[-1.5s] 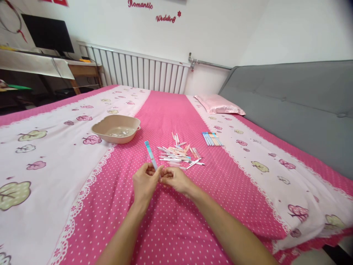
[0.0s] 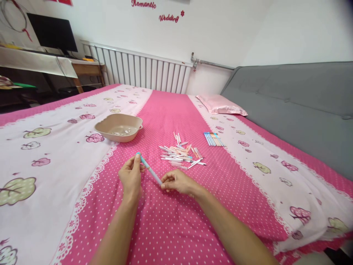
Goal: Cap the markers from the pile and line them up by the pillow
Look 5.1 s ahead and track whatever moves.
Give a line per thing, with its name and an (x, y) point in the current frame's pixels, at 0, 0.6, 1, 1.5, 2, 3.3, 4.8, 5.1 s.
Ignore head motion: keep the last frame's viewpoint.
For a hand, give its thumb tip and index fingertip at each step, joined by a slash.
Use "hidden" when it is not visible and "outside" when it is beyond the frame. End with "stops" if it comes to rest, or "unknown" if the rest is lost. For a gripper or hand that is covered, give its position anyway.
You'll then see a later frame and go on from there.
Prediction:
light blue marker: (150, 169) (153, 161) (156, 158) (154, 157) (151, 157) (153, 157) (154, 155) (172, 137)
left hand: (141, 155)/(142, 156) (145, 155)/(147, 157) (161, 160)/(159, 161) (162, 163)/(159, 162) (160, 161)/(156, 160) (162, 162)/(158, 162) (137, 153)/(141, 154) (150, 156)/(151, 159)
right hand: (160, 189)/(160, 187) (161, 184)/(162, 182) (161, 177)/(163, 177) (161, 177)/(162, 175) (162, 175)/(165, 175) (163, 175)/(163, 172) (164, 172)/(167, 169) (177, 156)/(179, 155)

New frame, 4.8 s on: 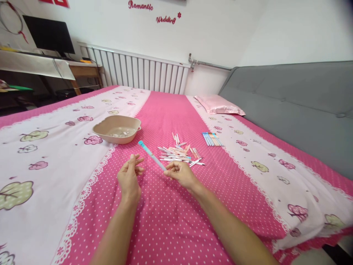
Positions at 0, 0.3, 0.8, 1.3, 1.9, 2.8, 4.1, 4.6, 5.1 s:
light blue marker: (153, 156) (170, 138) (199, 131) (205, 135) (204, 136) stops
left hand: (135, 155)/(139, 155) (148, 157)/(150, 161) (166, 170)/(163, 168) (166, 172)/(163, 170) (167, 172)/(163, 170) (166, 173)/(162, 170) (166, 174)/(163, 170) stops
right hand: (163, 173)/(166, 171) (175, 156)/(177, 155) (200, 141)/(201, 142) (206, 143)/(207, 142) (206, 144)/(206, 143) (206, 143)/(208, 145) (192, 146)/(194, 145) (184, 145)/(180, 143) (176, 149)/(177, 147)

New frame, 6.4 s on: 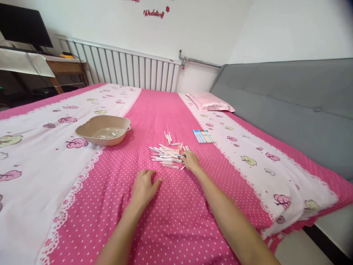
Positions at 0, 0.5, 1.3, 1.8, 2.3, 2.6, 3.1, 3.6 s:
blue-topped marker cap barrel: hidden (183, 149) (183, 154) (183, 158) stops
right hand: (182, 157)/(180, 158) (187, 152)/(186, 151) (163, 164)/(168, 153) (168, 170)/(171, 162) (159, 161)/(161, 154) (157, 159)/(160, 155) (156, 160)/(159, 157) (157, 157)/(158, 150)

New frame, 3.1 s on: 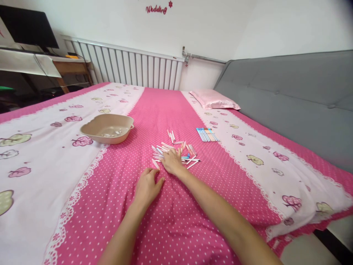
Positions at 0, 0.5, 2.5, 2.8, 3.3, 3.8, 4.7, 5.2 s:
pale blue marker front barrel: hidden hidden (146, 163) (155, 168) (160, 169) (160, 170) (160, 168) (158, 167)
white marker refill: hidden hidden (179, 150) (179, 146) (173, 151) (169, 153) (164, 156) (160, 161)
left hand: (162, 177)/(160, 172) (161, 176)/(159, 171) (148, 163)/(152, 163) (159, 168)/(161, 165) (162, 170)/(164, 168) (164, 170)/(165, 169) (164, 169)/(165, 169) (161, 168)/(163, 166)
right hand: (159, 158)/(162, 156) (160, 156)/(160, 148) (180, 148)/(179, 140) (181, 145)/(187, 131) (176, 148)/(181, 135) (171, 152)/(175, 139) (165, 157)/(165, 146) (170, 153)/(166, 148)

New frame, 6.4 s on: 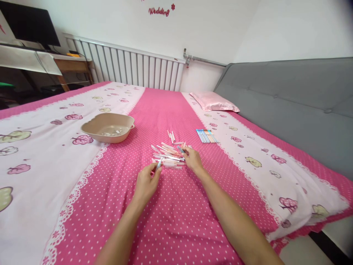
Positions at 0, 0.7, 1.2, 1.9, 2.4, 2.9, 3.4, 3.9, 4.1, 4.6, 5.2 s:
blue-topped marker cap barrel: (181, 150) (167, 150) (173, 148) (171, 152) (168, 154) (167, 154) (166, 155) (164, 157) (164, 159) (166, 153) (166, 152)
right hand: (183, 154)/(179, 150) (172, 150)/(169, 148) (176, 146)/(174, 146) (172, 149)/(170, 147) (169, 152)/(166, 147) (165, 156)/(162, 150) (162, 160)/(159, 153) (161, 164)/(157, 151) (160, 166)/(156, 151) (162, 162)/(159, 149) (163, 160)/(160, 151)

